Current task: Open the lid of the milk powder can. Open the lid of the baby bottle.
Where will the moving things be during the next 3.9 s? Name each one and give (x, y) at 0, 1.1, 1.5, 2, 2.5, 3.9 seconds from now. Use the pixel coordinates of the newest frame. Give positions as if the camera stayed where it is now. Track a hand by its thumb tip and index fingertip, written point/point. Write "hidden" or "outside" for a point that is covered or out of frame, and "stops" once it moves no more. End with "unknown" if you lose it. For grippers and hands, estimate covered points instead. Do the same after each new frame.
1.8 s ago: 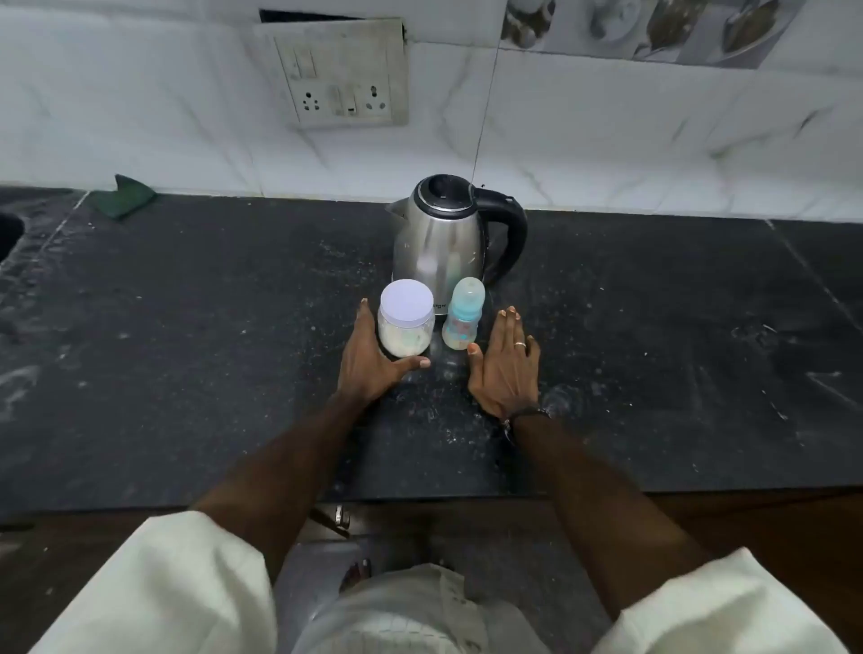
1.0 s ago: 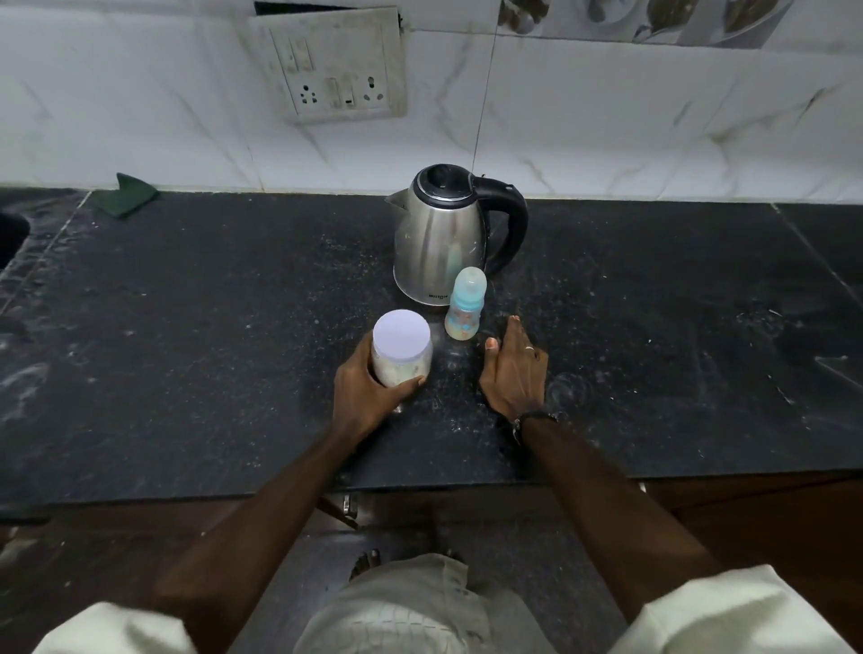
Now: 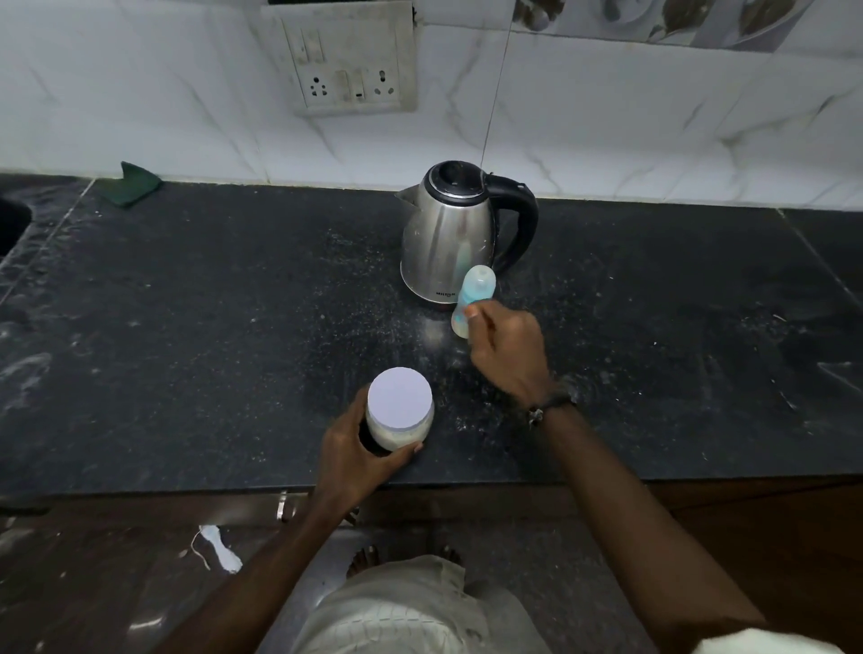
clear milk powder jar: (399, 421) (384, 429) (381, 434) (391, 425) (400, 415) (401, 414)
round lavender jar lid: (399, 398) (384, 403) (380, 404) (383, 390) (459, 399) (452, 435)
left hand: (419, 444)/(380, 383) (412, 444)/(391, 404) (412, 449)/(389, 401) (414, 447)/(389, 401) (418, 447)/(388, 384) (421, 463)/(357, 384)
right hand: (474, 306)/(472, 319) (378, 441)/(363, 388) (379, 408)/(375, 380) (364, 411)/(375, 373) (458, 413)/(478, 397) (449, 293)/(485, 274)

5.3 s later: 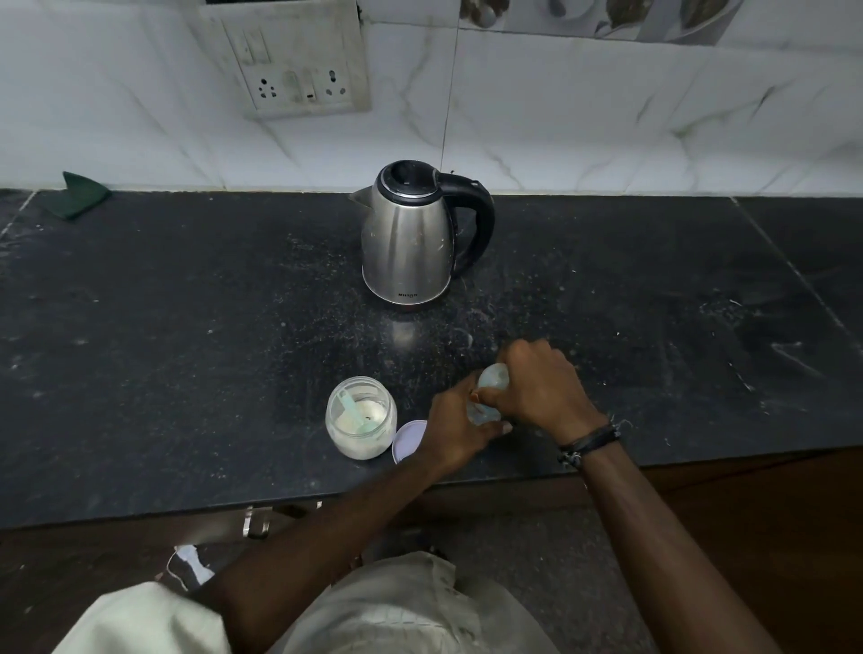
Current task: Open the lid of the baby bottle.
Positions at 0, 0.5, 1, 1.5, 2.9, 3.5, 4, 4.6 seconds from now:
clear bottle cap: (495, 378) (488, 379) (555, 341) (548, 375) stops
teal bottle ring with nipple: hidden hidden (494, 389) (494, 389) (489, 386) (491, 387) (492, 387) (588, 383)
left hand: (509, 429)/(493, 383) (498, 409)/(490, 399) (500, 418)/(490, 379) (502, 415)/(491, 373) (497, 411)/(486, 385) (498, 412)/(480, 406) (502, 416)/(488, 389) (500, 419)/(489, 382)
right hand: (473, 393)/(506, 366) (456, 383)/(499, 372) (538, 359)/(554, 307) (535, 393)/(567, 339) (474, 394)/(497, 371) (458, 366)/(494, 370) (493, 396)/(475, 376) (579, 398)/(597, 372)

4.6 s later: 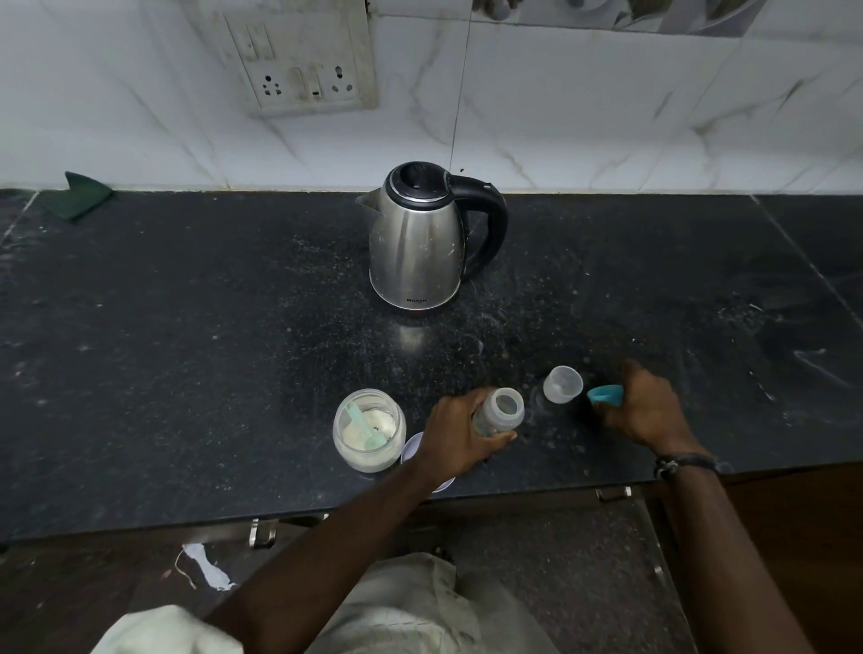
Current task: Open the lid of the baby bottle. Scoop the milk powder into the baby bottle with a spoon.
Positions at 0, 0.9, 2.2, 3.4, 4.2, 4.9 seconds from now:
teal bottle ring with nipple: (605, 395) (589, 405) stops
left hand: (513, 430)/(502, 391) (521, 436)/(494, 386) (379, 451)/(310, 362) (395, 463)/(351, 396) stops
right hand: (595, 409)/(615, 382) (578, 430)/(594, 380) (369, 406)/(369, 406) (359, 410)/(376, 411) (366, 436)/(352, 432) (359, 408)/(369, 397)

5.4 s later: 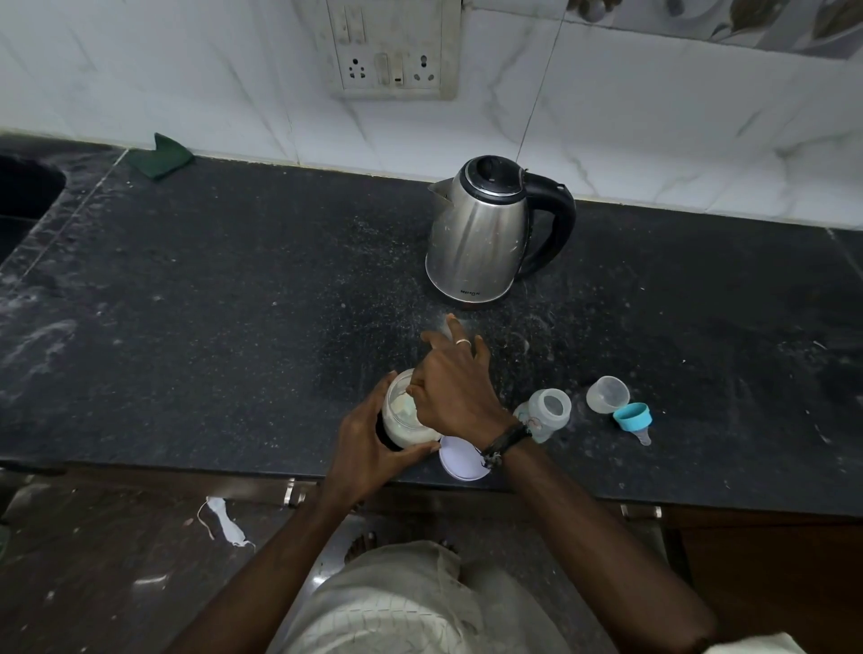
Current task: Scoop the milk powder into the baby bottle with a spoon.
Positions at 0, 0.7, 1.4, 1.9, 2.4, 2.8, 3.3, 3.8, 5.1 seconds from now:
clear milk powder jar: (407, 415) (415, 412) (417, 411) (428, 410) stops
mint green measuring scoop: (405, 406) (422, 393) (438, 388) (443, 372) (539, 342) (586, 371) (572, 389) hidden (553, 413)
left hand: (435, 441)/(397, 373) (439, 444)/(402, 373) (439, 446)/(406, 375) (444, 453)/(384, 359) (515, 427)/(423, 305) (579, 452)/(523, 342) (574, 431)/(544, 384) (560, 419)/(552, 392) (564, 427)/(555, 402)
right hand: (411, 388)/(416, 382) (431, 373)/(442, 389) (453, 361)/(449, 363) (464, 344)/(460, 349) (575, 316)/(570, 330) (624, 350)/(617, 362) (600, 368)/(599, 376) (553, 404)/(558, 409) (564, 394)/(573, 397)

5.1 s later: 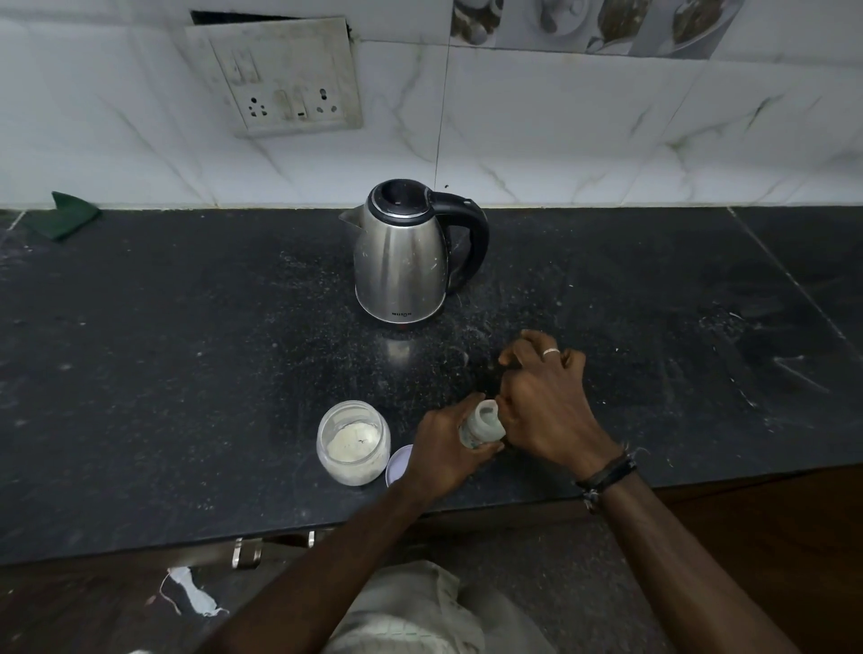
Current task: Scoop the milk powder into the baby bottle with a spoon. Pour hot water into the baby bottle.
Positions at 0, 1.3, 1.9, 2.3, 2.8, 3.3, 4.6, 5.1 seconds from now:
mint green measuring scoop: (491, 423) (376, 394) (368, 430) stops
steel kettle with black handle: (402, 252) (402, 252) (402, 252) (401, 253) (401, 255) (422, 284) (531, 321) (524, 323)
right hand: (494, 405)/(505, 405) (394, 372)/(400, 378) (366, 304)/(391, 330) (457, 172)/(466, 216) (456, 189)/(459, 226) (488, 216)/(478, 239) (562, 227)/(558, 247) (546, 237)/(558, 254)

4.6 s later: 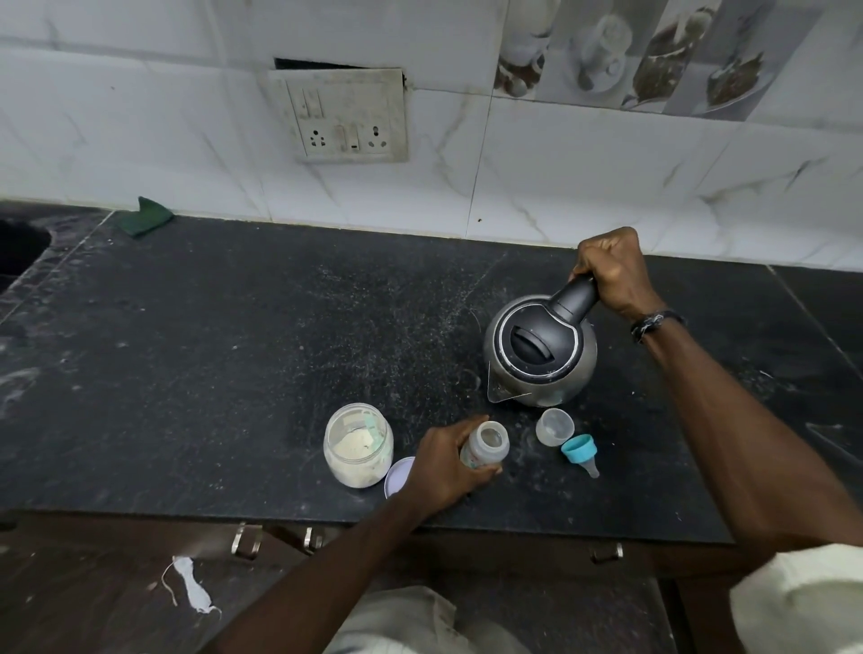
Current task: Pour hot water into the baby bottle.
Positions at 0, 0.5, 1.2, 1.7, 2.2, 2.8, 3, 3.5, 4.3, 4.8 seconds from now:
steel kettle with black handle: (541, 349) (534, 351) (538, 358) (540, 359) (541, 359) (541, 358) (541, 359) (542, 358) (520, 327) (461, 270)
right hand: (576, 262)/(570, 280) (558, 269)/(570, 287) (550, 280)/(572, 292) (550, 282)/(572, 293) (548, 283)/(573, 293) (547, 283)/(572, 294) (548, 282)/(573, 294) (557, 279)/(580, 292) (571, 237)/(570, 261) (534, 217)/(538, 232)

